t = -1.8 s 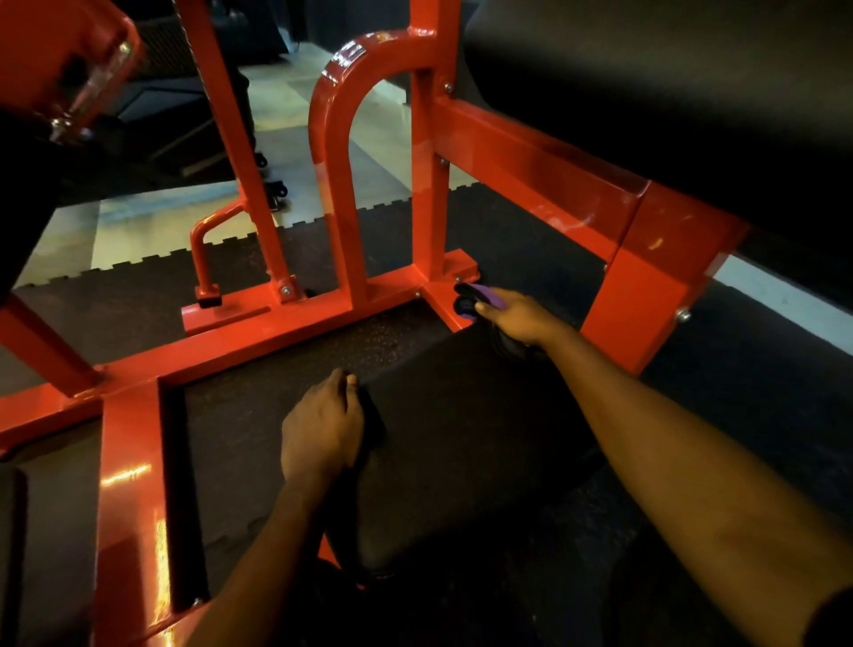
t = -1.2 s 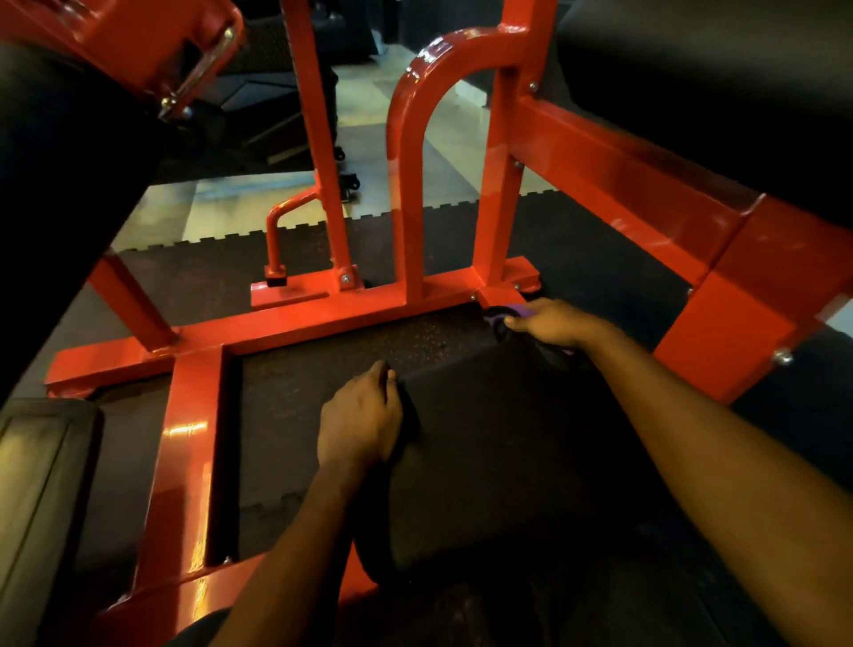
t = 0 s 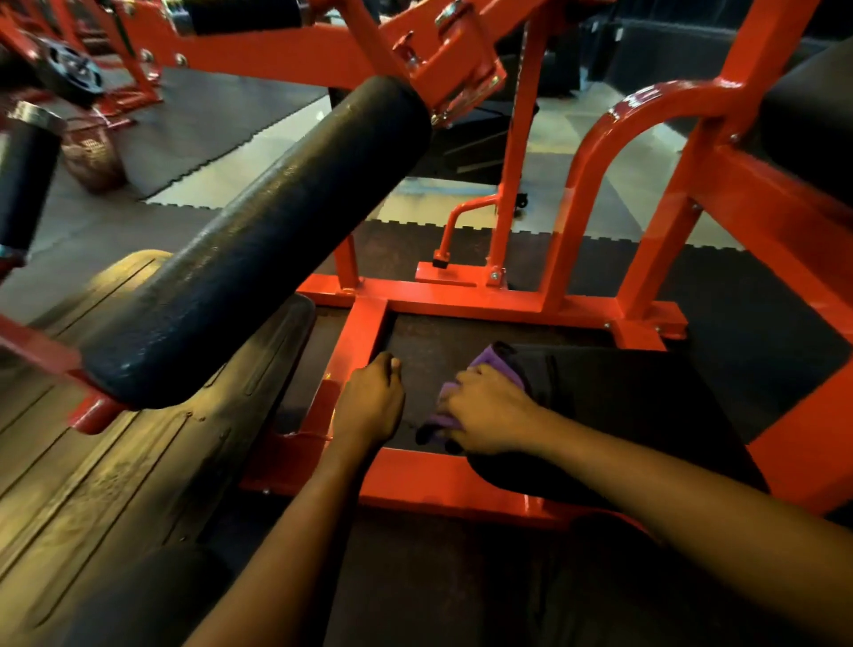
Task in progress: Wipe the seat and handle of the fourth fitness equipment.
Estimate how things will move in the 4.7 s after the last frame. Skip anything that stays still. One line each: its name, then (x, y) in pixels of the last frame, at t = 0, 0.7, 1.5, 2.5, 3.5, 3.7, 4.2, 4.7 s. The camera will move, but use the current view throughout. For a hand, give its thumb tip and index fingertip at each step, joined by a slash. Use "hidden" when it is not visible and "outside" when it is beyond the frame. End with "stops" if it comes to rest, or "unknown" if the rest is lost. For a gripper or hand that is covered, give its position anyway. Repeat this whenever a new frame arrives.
purple cleaning cloth: (485, 382) (481, 408) (330, 143) (303, 140) (346, 94) (359, 85) (344, 103) (344, 112)
left hand: (393, 362)/(393, 382) (356, 329)/(363, 342) (182, 169)/(199, 189) (203, 216)/(207, 242) (195, 214)/(202, 243) (192, 215)/(201, 244) (190, 214)/(200, 243) (182, 224)/(196, 228)
right hand: (440, 435)/(456, 420) (424, 441)/(449, 430) (307, 84)/(317, 91) (240, 167)/(262, 161) (317, 112)/(322, 95) (339, 90)/(346, 72) (331, 123)/(322, 94) (310, 127)/(318, 109)

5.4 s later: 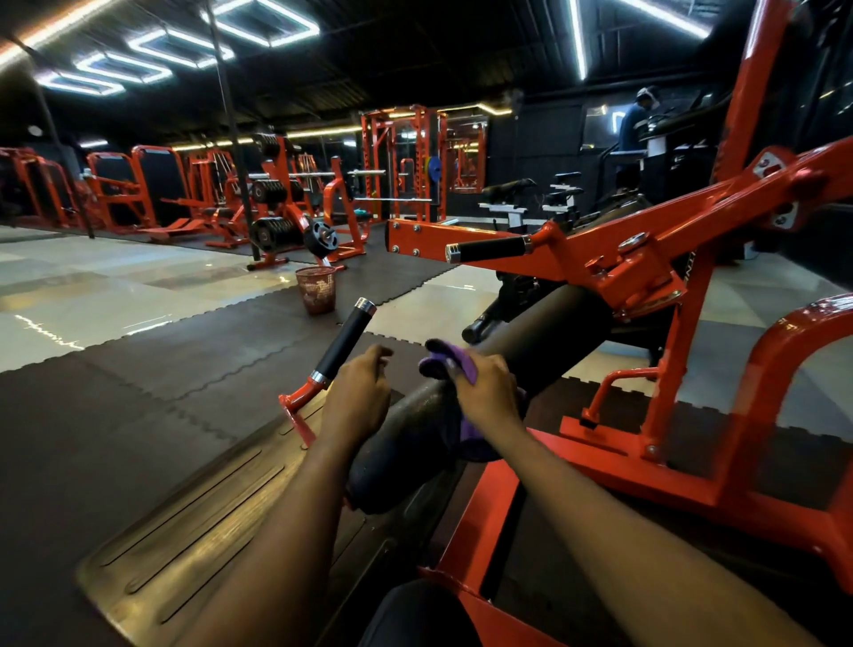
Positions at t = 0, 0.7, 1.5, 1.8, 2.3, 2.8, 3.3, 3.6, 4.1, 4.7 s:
purple cleaning cloth: (465, 392) (470, 372) (467, 390) (475, 368) (489, 342) (488, 337) (515, 325) (516, 316) (496, 373) (499, 362)
left hand: (379, 368)/(392, 350) (470, 324)/(443, 331) (475, 299)/(481, 301) (474, 287)/(485, 290) (395, 266)/(410, 244) (394, 251)/(407, 241) (377, 238)/(383, 243) (368, 244)/(372, 240) (455, 269)/(445, 273) (456, 343)/(473, 303)
right hand: (450, 363)/(452, 355) (496, 336)/(489, 325) (508, 297)/(488, 309) (489, 300)/(500, 301) (622, 311)/(615, 294) (585, 324)/(599, 310) (666, 246)/(641, 273) (709, 247)/(664, 266) (554, 278)/(552, 301) (527, 297)/(516, 291)

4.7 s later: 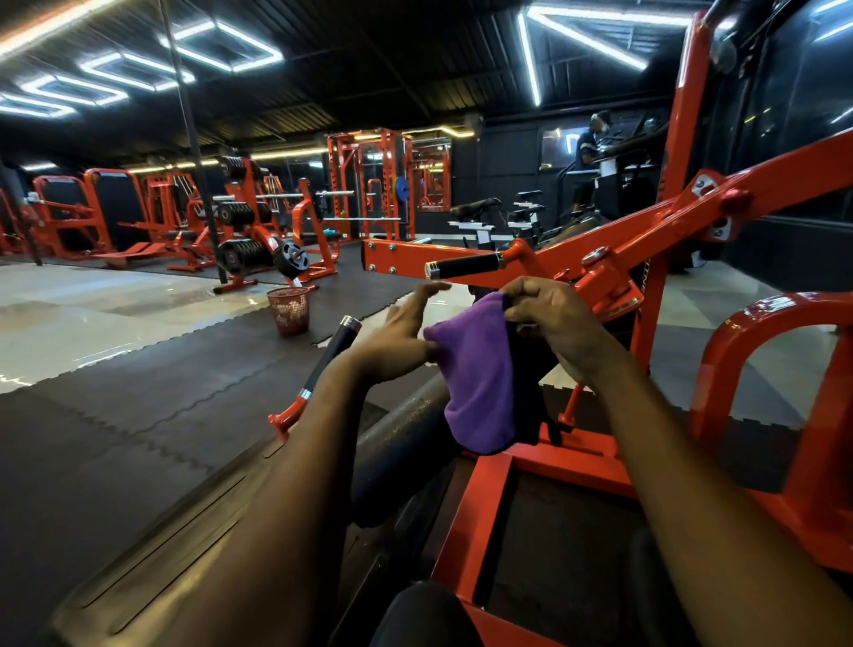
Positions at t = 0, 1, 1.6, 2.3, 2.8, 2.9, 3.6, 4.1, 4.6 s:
purple cleaning cloth: (482, 371) (468, 394) (437, 387) (388, 433) (342, 474) (370, 450) (412, 429) (346, 470) (402, 418)
black cylindrical roller pad: (433, 434) (433, 434) (433, 434) (433, 434) (433, 434) (433, 434) (489, 371) (495, 374) (480, 365)
left hand: (441, 355)/(455, 317) (465, 361)/(448, 360) (455, 336)/(433, 324) (413, 393)/(406, 391) (365, 429)/(355, 427) (398, 396)/(393, 395) (418, 408)/(407, 391) (363, 442)/(346, 428) (417, 387)/(411, 375)
right hand: (505, 310)/(495, 305) (493, 334)/(486, 336) (493, 333)/(485, 336) (493, 332)/(486, 334) (494, 333)/(487, 336) (494, 333)/(486, 336) (497, 333)/(487, 335) (515, 357)/(504, 340) (519, 367)/(510, 346)

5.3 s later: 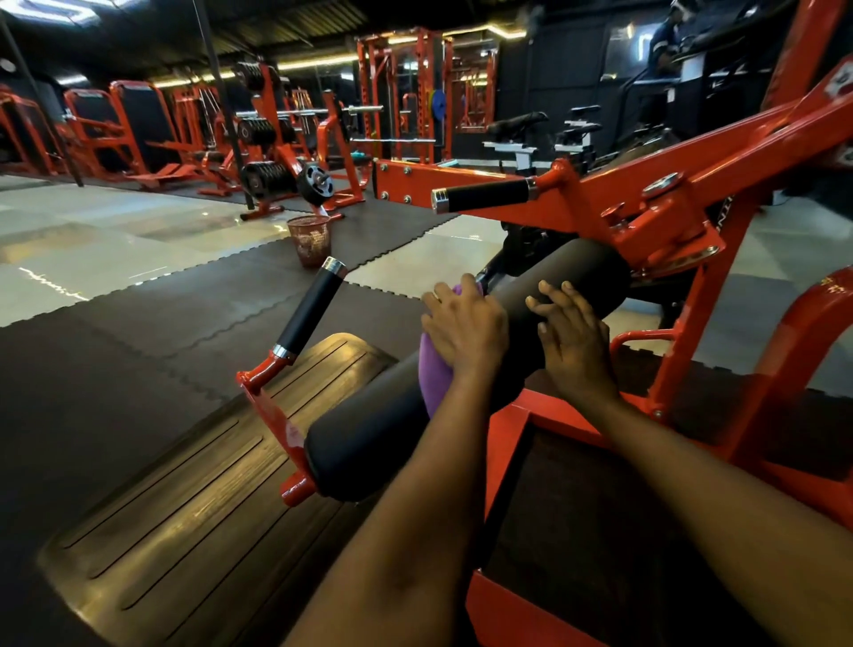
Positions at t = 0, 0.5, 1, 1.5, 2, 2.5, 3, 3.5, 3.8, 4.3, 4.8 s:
purple cleaning cloth: (448, 347) (445, 341) (537, 266) (501, 299) (529, 280) (526, 275) (562, 254) (420, 358) (350, 423) (334, 410) (364, 403)
black cylindrical roller pad: (469, 371) (464, 367) (452, 368) (452, 372) (454, 373) (459, 371) (464, 369) (469, 360) (463, 369) stops
left hand: (487, 297)/(472, 295) (385, 362)/(396, 379) (384, 367)/(392, 380) (386, 370)/(391, 380) (396, 385)/(389, 379) (421, 420)/(395, 392) (419, 424)/(397, 393) (322, 440)/(319, 410) (300, 423)/(313, 404) (349, 417)/(340, 394) (402, 386)/(390, 366)
right hand: (545, 323)/(531, 303) (415, 347)/(430, 306) (522, 279)/(521, 263) (508, 309)/(495, 295) (521, 317)/(509, 293) (515, 309)/(501, 289) (549, 272)/(540, 261) (402, 403)/(394, 372) (339, 400)/(334, 366) (483, 326)/(483, 312) (485, 327)/(484, 309)

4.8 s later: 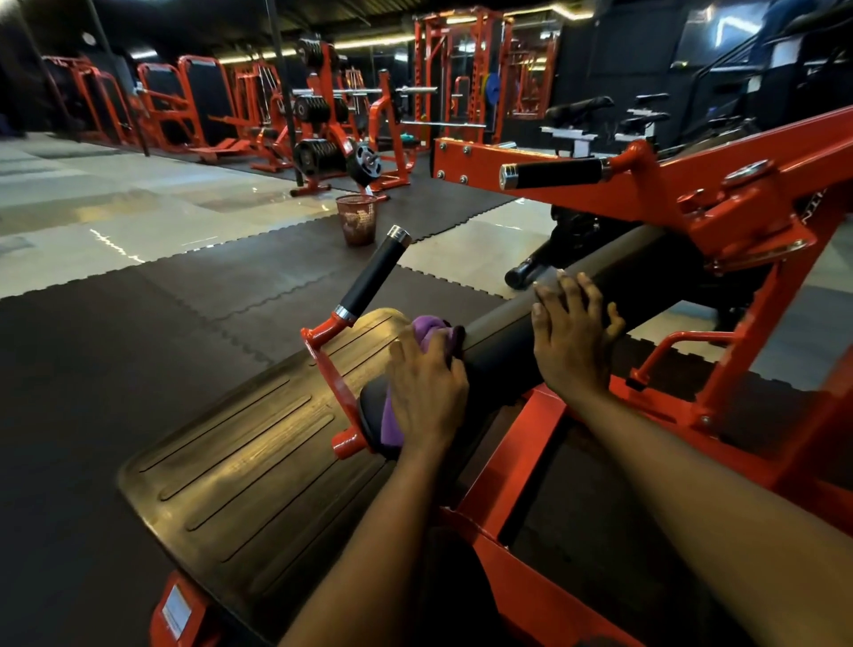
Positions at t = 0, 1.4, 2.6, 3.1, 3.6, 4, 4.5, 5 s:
purple cleaning cloth: (418, 368) (474, 346) (541, 284) (596, 253) (581, 271) (629, 241) (636, 251) (624, 235)
black cylindrical roller pad: (520, 343) (538, 334) (513, 347) (517, 345) stops
left hand: (457, 356)/(445, 336) (508, 314)/(496, 310) (436, 362)/(431, 352) (434, 361)/(429, 351) (492, 310)/(489, 315) (491, 319)/(490, 322) stops
right hand: (544, 305)/(543, 289) (576, 342)/(570, 311) (537, 289)/(545, 255) (596, 265)/(585, 238) (590, 283)/(569, 256) (630, 260)/(616, 234) (650, 264)/(636, 236) (613, 245)/(610, 224)

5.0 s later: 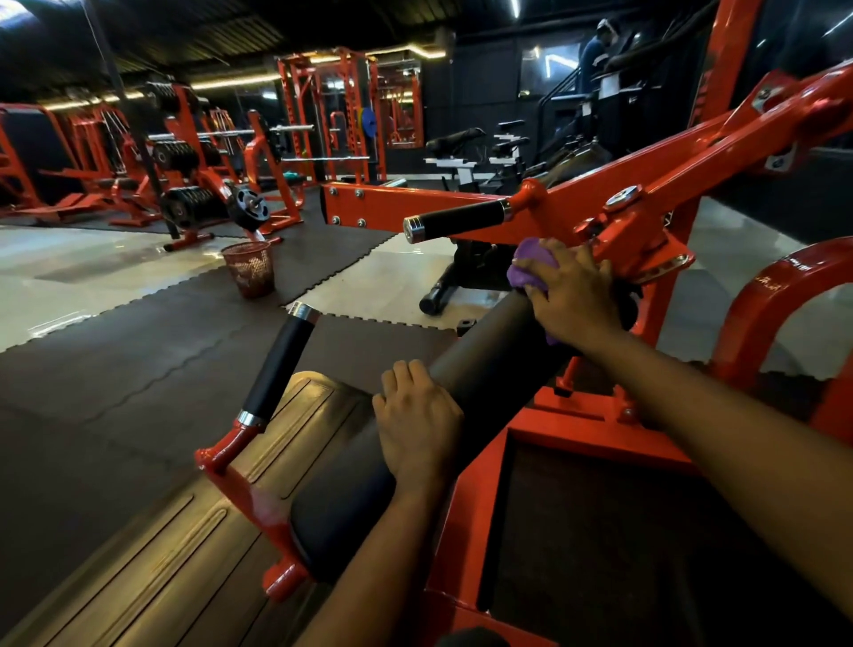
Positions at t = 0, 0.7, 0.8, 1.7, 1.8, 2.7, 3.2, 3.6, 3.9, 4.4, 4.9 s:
purple cleaning cloth: (537, 272) (539, 271) (537, 282) (487, 314) (511, 292) (405, 387) (307, 490) (387, 414) (472, 339) (548, 260) (544, 273)
black cylindrical roller pad: (464, 400) (471, 405) (476, 401) (460, 409) (461, 405) (484, 391) (476, 387) (474, 397) (461, 401) (473, 394) (472, 397)
left hand: (426, 385)/(425, 386) (455, 411)/(438, 401) (459, 415)/(442, 402) (419, 459)/(399, 431) (420, 461)/(399, 433) (336, 515)/(326, 486) (265, 579)/(234, 545) (314, 521)/(306, 496) (392, 426)/(387, 413) (445, 410)/(423, 392) (462, 432)/(430, 407)
right hand: (530, 284)/(521, 261) (528, 282)/(517, 260) (533, 290)/(517, 269) (502, 316)/(482, 298) (517, 301)/(501, 280) (416, 395)/(396, 373) (297, 542)/(283, 500) (396, 443)/(369, 417) (486, 342)/(461, 327) (541, 266)/(524, 231) (548, 272)/(530, 246)

